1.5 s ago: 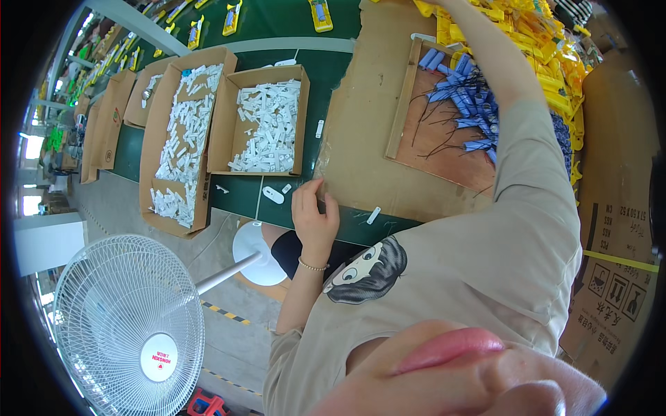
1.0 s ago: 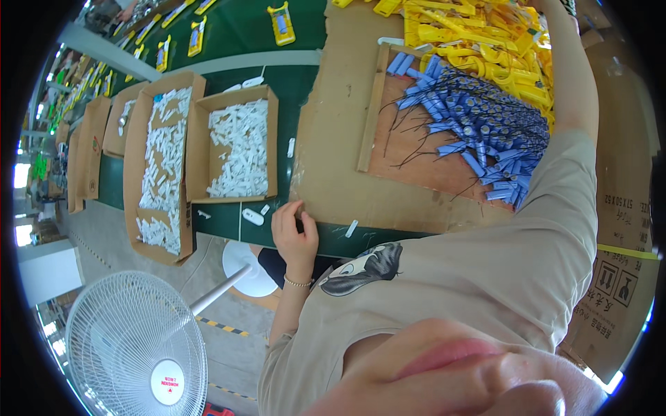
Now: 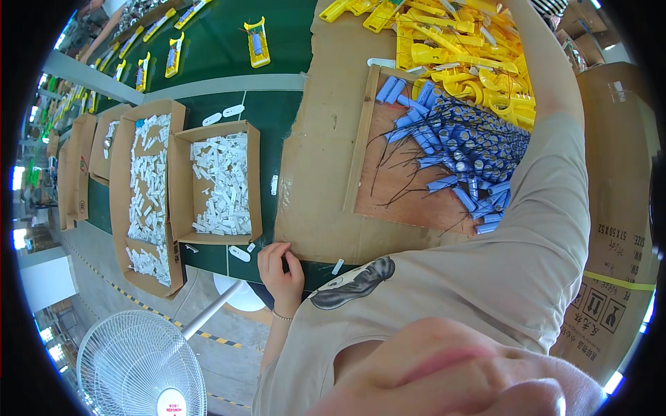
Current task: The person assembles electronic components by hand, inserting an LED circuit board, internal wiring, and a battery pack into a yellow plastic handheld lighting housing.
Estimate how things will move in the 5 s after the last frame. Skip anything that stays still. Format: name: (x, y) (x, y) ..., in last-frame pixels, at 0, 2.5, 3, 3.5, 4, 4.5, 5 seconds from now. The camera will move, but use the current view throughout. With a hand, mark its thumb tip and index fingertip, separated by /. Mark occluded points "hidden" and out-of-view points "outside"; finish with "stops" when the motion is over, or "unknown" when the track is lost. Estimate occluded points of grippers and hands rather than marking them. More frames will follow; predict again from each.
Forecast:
yellow plastic lamp housing: hidden hidden hidden hidden (392, 164) (368, 241) (318, 183)
yellow plastic lamp housing: hidden hidden hidden hidden (316, 142) (358, 167) (358, 167)
yellow plastic lamp housing: hidden (430, 106) (315, 114) (315, 114) (315, 114) (315, 114) hidden
left hand: (287, 254)/(287, 246) (305, 243)/(304, 237) (301, 260)/(299, 251) (301, 259)/(298, 251) (293, 252)/(290, 243) (368, 259)/(366, 214) (278, 192)/(313, 156)
right hand: outside outside outside (253, 20)/(264, 8) (408, 190)/(388, 160) (377, 258)/(380, 223) (355, 223)/(325, 184)

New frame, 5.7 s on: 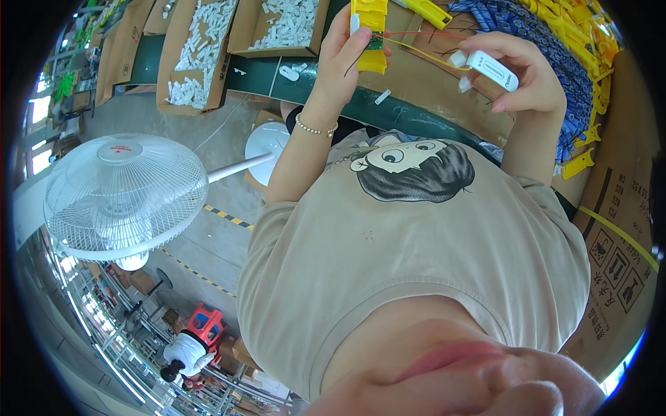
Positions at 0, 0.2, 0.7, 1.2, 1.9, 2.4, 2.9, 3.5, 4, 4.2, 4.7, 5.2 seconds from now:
yellow plastic lamp housing: (369, 31) (365, 43) (382, 57) (414, 76) (401, 80) (414, 80) (402, 121) (398, 71) (393, 74) (390, 75) (392, 74) (383, 66)
blue battery with black wire: hidden hidden hidden hidden hidden hidden hidden hidden hidden hidden (467, 46) (397, 62)
left hand: (372, 30)/(369, 3) (367, 42)/(365, 21) (393, 92)/(385, 55) (417, 120)/(408, 73) (416, 131)/(407, 81) (421, 122)/(410, 78) (403, 109)/(401, 71) (409, 105)/(395, 64) (399, 88)/(397, 68) (397, 88)/(400, 75) (395, 91)/(397, 71) (393, 87)/(383, 64)
right hand: (504, 120)/(464, 44) (486, 121)/(453, 53) (464, 48)/(462, 35) (443, 57)/(438, 54) (553, 64)/(491, 10) (437, 64)/(434, 36) (423, 91)/(403, 66) (412, 75)/(412, 57) (403, 104)/(408, 99) (455, 75)/(452, 67) (457, 52)/(462, 31) (397, 65)/(399, 43)

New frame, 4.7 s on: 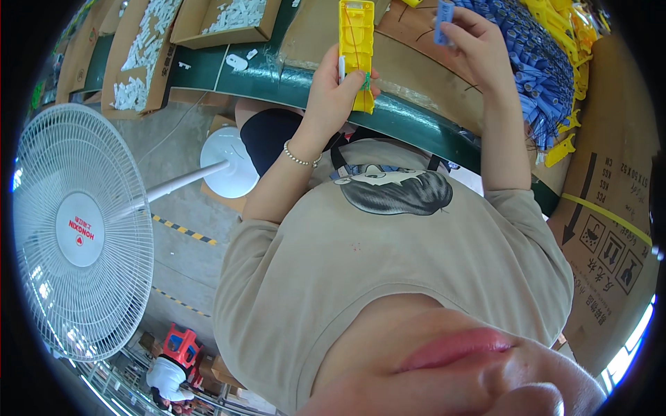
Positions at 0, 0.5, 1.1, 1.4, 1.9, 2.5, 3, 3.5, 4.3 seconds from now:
yellow plastic lamp housing: (357, 54) (346, 46) (340, 60) (323, 58) (296, 73) (268, 68) (291, 69) (305, 65) (288, 56)
blue battery with black wire: (443, 22) (363, 38) (342, 53) (326, 49) (298, 66) (268, 61) (291, 61) (306, 55) (352, 12)
left hand: (361, 73)/(363, 52) (358, 69)/(347, 44) (350, 79)/(338, 55) (337, 77)/(326, 52) (310, 87)/(299, 62) (297, 80)/(264, 60) (314, 86)/(294, 60) (324, 78)/(309, 53) (295, 77)/(288, 44)
right hand: (433, 28)/(437, 8) (364, 40)/(365, 17) (340, 42)/(344, 34) (327, 30)/(326, 19) (289, 43)/(277, 41) (271, 53)/(265, 39) (292, 47)/(290, 40) (300, 25)/(286, 35) (329, 22)/(324, 22)

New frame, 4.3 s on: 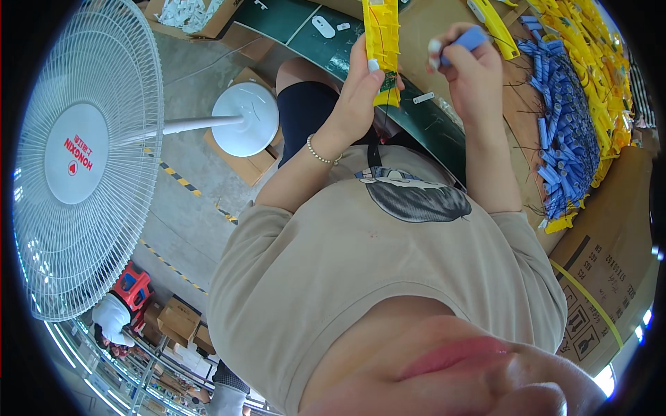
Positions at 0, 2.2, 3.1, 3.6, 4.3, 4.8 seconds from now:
yellow plastic lamp housing: (382, 48) (388, 50) (400, 65) (378, 66) (323, 44) (379, 26)
blue battery with black wire: (465, 44) (402, 51) (404, 59) (378, 49) (319, 33) (368, 6)
left hand: (382, 72)/(383, 36) (399, 79)/(389, 42) (411, 74)/(408, 50) (384, 62)/(386, 50) (340, 50)/(319, 31) (407, 31)/(379, 2)
right hand: (441, 41)/(433, 36) (402, 54)/(406, 39) (413, 40)/(406, 29) outside outside (439, 46)/(438, 26)

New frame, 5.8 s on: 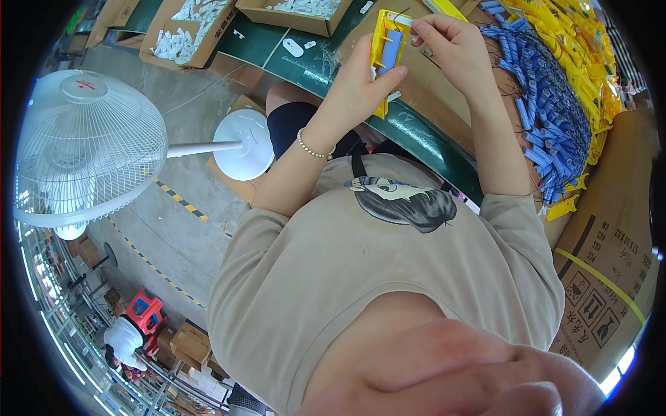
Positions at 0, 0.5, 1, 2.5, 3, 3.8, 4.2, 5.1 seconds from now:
yellow plastic lamp housing: (387, 60) (379, 82) outside hidden hidden hidden hidden hidden
yellow plastic lamp housing: (445, 8) (445, 8) (445, 8) (396, 1) (426, 48) (431, 110) (424, 121) (425, 78)
blue battery with black wire: (390, 52) (389, 68) hidden hidden hidden hidden hidden hidden
small white plastic clip: (404, 21) (397, 33) hidden hidden hidden hidden hidden hidden
left hand: (405, 72)/(389, 43) (382, 79)/(388, 58) (354, 85)/(354, 63) (398, 5)/outside (417, 64)/(430, 51) (429, 77)/(437, 50) (446, 104)/(447, 55) (431, 88)/(438, 70)
right hand: (418, 25)/(412, 28) (403, 26)/(400, 23) outside (428, 105)/(411, 59) (488, 77)/(467, 82) (457, 90)/(447, 64) (457, 98)/(440, 72) (446, 83)/(442, 82)

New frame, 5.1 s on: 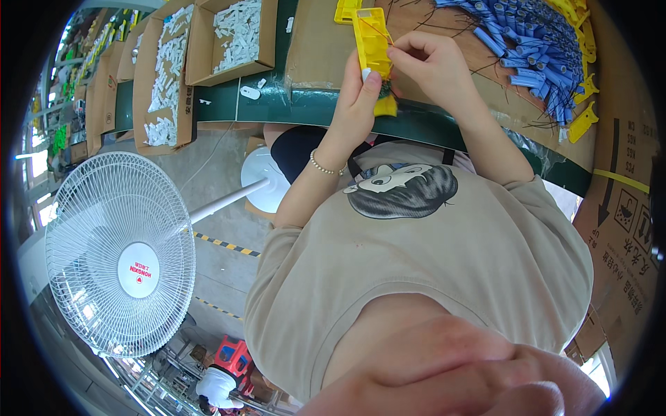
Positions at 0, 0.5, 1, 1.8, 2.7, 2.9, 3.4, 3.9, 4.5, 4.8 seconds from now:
yellow plastic lamp housing: (375, 60) (357, 49) (350, 52) (336, 67) (259, 111) (234, 101) (246, 53) (264, 45) (283, 58) (304, 55)
blue battery with black wire: hidden hidden hidden (335, 55) (250, 103) (226, 96) (240, 47) (264, 35) (280, 44) (302, 42)
small white plastic clip: hidden hidden hidden hidden hidden hidden (266, 39) (290, 38) (318, 60) (345, 54)
left hand: (375, 70)/(379, 47) (366, 64)/(360, 40) (345, 64)/(352, 50) (350, 79)/(338, 59) (246, 123)/(258, 96) (248, 104)/(233, 96) (260, 42)/(235, 38) (287, 41)/(250, 29) (313, 62)/(281, 35) (337, 60)/(290, 29)
right hand: (391, 56)/(389, 56) (376, 83)/(383, 78) (446, 4)/outside (334, 52)/(331, 37) (258, 15)/(260, 7) (246, 23)/(247, 17) (273, 41)/(275, 40) (292, 32)/(290, 31) (328, 54)/(321, 42) (347, 44)/(346, 44)

